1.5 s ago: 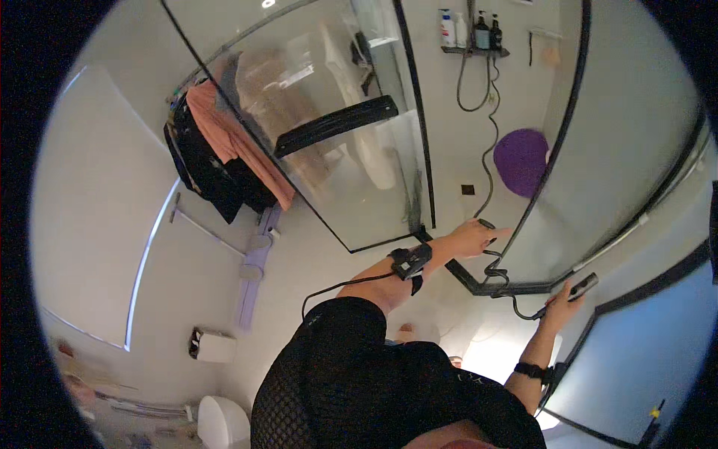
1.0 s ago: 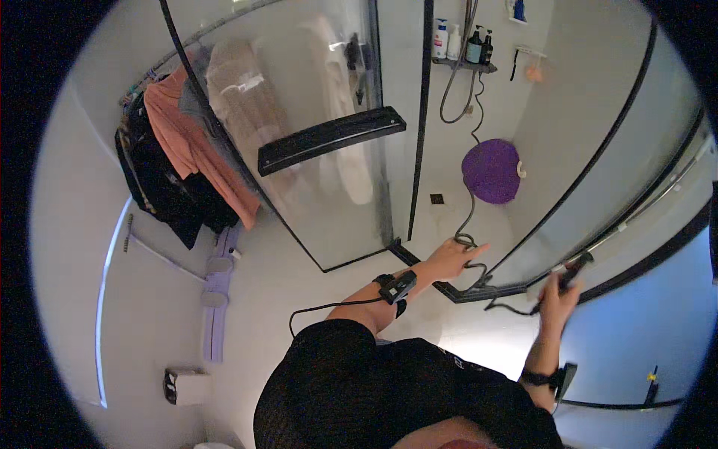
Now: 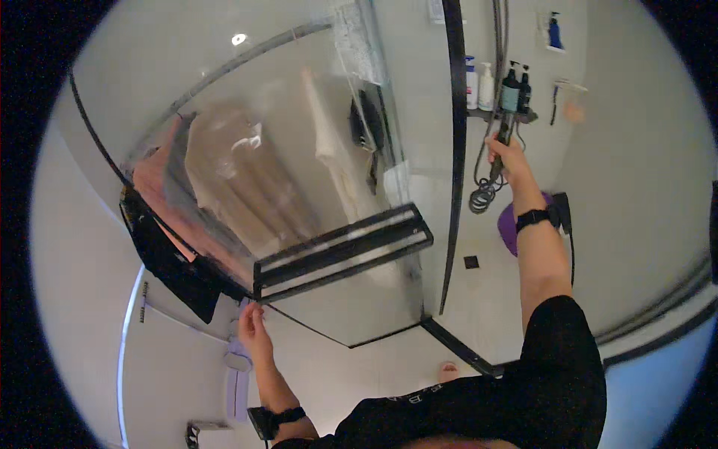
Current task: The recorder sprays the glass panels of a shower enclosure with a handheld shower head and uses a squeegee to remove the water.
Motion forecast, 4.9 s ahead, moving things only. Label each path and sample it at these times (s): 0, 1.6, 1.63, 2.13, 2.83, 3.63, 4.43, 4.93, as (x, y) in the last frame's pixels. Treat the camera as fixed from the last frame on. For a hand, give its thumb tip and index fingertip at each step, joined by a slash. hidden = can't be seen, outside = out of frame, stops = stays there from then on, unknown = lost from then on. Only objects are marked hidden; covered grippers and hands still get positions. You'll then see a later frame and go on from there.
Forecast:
grey handheld shower sprayer: (504, 137) (438, 165) (438, 166) (558, 163) (594, 269) outside hidden hidden
black-framed glass shower door: (325, 219) (324, 210) (321, 213) (326, 212) (309, 239) (410, 377) (536, 257) (521, 246)
left hand: (256, 311)/(254, 304) (200, 231)/(212, 229) (202, 227)/(215, 226) (168, 255)/(187, 243) (175, 294)/(182, 281) (431, 417)/(412, 413) (582, 303)/(605, 270) (584, 337)/(614, 298)
right hand: (486, 140)/(490, 138) (438, 176)/(437, 173) (438, 175)/(440, 171) (542, 160)/(545, 169) (572, 254)/(574, 262) outside unknown

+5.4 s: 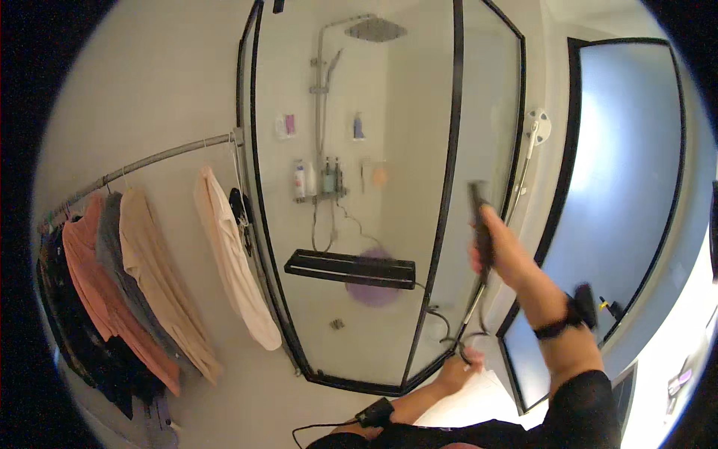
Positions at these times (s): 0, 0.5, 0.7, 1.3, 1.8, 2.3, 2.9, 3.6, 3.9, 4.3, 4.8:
grey handheld shower sprayer: (481, 222) (444, 173) (446, 177) (399, 213) (410, 267) (396, 318) (340, 332) (412, 357) (359, 353) (409, 363) (369, 366)
left hand: (479, 363)/(477, 365) (438, 332)/(437, 346) (436, 331)/(433, 347) (376, 353)/(376, 362) (382, 384)/(381, 386) (388, 409)/(389, 402) (387, 406)/(386, 402) (393, 425)/(396, 416) (388, 419)/(388, 412) stops
right hand: (484, 211)/(474, 230) (443, 164)/(439, 178) (445, 169)/(442, 182) (393, 206)/(393, 221) (404, 265)/(405, 279) (391, 321)/(400, 330) (335, 337)/(349, 342) (406, 356)/(415, 367) (356, 354)/(369, 362) (406, 359)/(408, 373) (366, 372)/(377, 375)

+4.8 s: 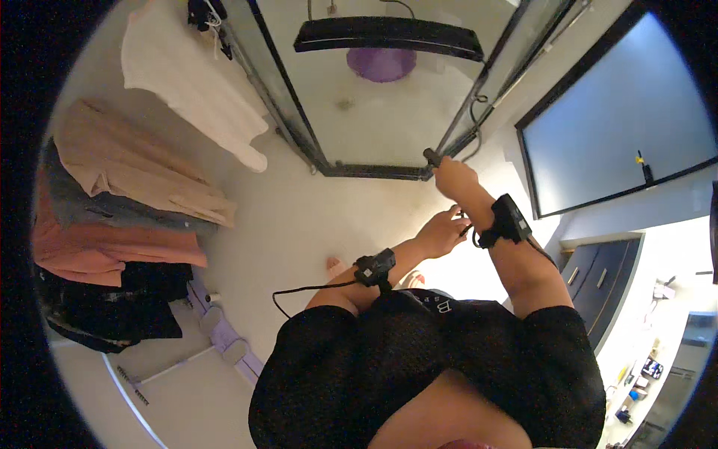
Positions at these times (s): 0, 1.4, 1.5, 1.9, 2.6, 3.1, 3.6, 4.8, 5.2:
grey handheld shower sprayer: (438, 162) (343, 67) (311, 60) (295, 66) (135, 74) outside hidden outside outside
white top on a hanger: (191, 84) (125, 158) (116, 145) stops
left hand: (465, 237)/(470, 224) (197, 78)/(194, 63) (280, 70)/(290, 57) (286, 68)/(308, 54) (126, 91)/(161, 51) unknown
right hand: (436, 171)/(446, 173) (338, 66)/(335, 65) (310, 58)/(319, 42) (343, 86)/(352, 62) (449, 103)/(457, 97) (445, 121)/(461, 132) (425, 79)/(444, 93) (441, 100)/(450, 100) (492, 84)/(490, 63)

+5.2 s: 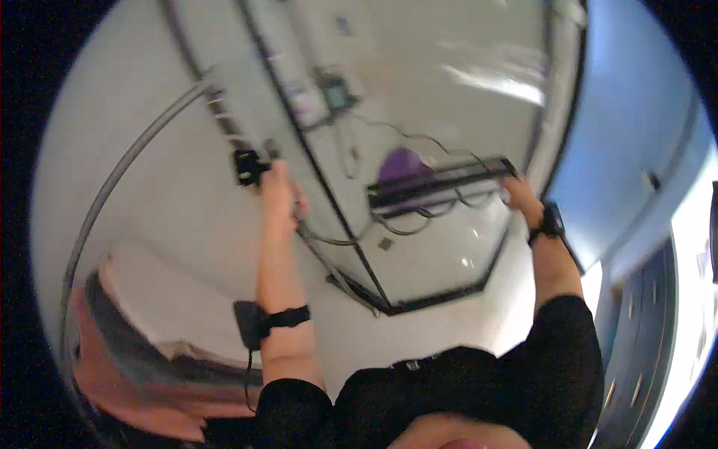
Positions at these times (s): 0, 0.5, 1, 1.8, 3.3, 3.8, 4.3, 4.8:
grey handheld shower sprayer: (280, 172) (256, 145) (252, 132) (266, 164) (314, 218) (351, 271) (362, 285) (383, 311)
left hand: (280, 161)/(289, 177) (260, 134)/(264, 150) (261, 128)/(264, 143) (272, 157)/(273, 168) (318, 214)/(320, 226) (352, 262)/(356, 277) (361, 277)/(369, 289) (380, 301)/(385, 310)
right hand: (509, 200)/(501, 181) (498, 208)/(502, 198) (498, 206)/(502, 199) (496, 203)/(502, 196) (499, 198)/(502, 191) (499, 188)/(498, 181) (499, 184)/(499, 179) (493, 188)/(495, 176)

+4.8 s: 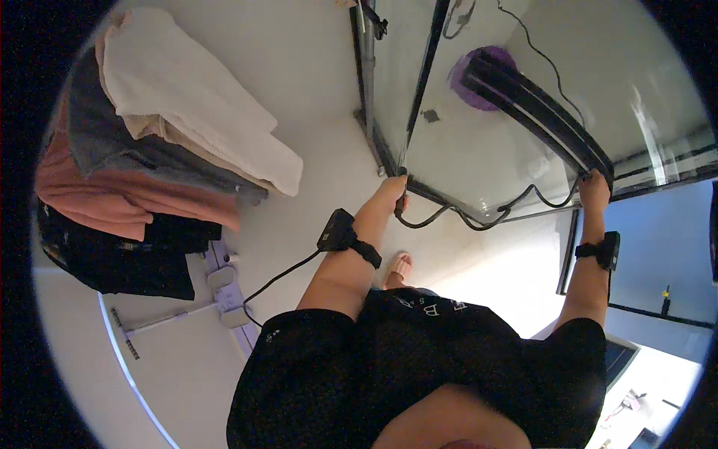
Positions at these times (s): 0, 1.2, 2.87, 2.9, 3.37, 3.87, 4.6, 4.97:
grey handheld shower sprayer: (402, 185) (561, 227) (619, 257) (613, 254) (577, 143) (527, 56) (472, 19) (471, 12)
black-framed glass shower door: (559, 95) (583, 126) (387, 138) (381, 137) (309, 129) (303, 131) (326, 87) (326, 87)
left hand: (405, 174)/(404, 186) (568, 247)/(566, 235) (414, 274)/(420, 266) (411, 274)/(416, 267) (297, 307)/(298, 278) (263, 305)/(268, 285) (153, 190)/(99, 345) outside
right hand: (581, 178)/(590, 172) (555, 250)/(568, 213) (608, 245)/(606, 247) (600, 240)/(599, 242) (555, 130)/(556, 133) (503, 51)/(506, 56) (459, 25)/(460, 28) (450, 16)/(453, 19)

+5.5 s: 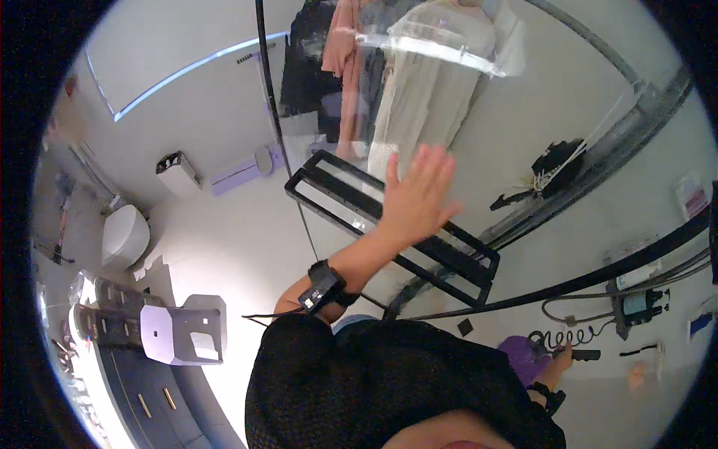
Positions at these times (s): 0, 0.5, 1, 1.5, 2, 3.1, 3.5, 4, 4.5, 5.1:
grey handheld shower sprayer: (578, 355) (571, 374) (636, 379) (615, 357) (599, 336) (567, 293) (578, 292) (559, 309) (546, 330) (533, 335)
black-framed glass shower door: (421, 180) (432, 171) (434, 209) (382, 202) (359, 202) (376, 324) (426, 385) (443, 386) (447, 388) (463, 381)
left hand: (451, 194)/(435, 140) (334, 147)/(309, 132) (429, 244)/(413, 239) (357, 257)/(364, 234) (357, 238)/(347, 241) (390, 360)/(377, 368) (441, 371)/(428, 380) (453, 366)/(440, 376) (456, 368)/(442, 380) (464, 368)/(450, 380)
right hand: (570, 339)/(565, 347) (575, 361)/(571, 366) (632, 366)/(628, 369) (619, 358)/(610, 355) (602, 341)/(592, 342) (567, 301)/(562, 307) (578, 298)/(571, 306) (558, 314)/(553, 322) (548, 336)/(546, 338) (535, 336)/(535, 339)

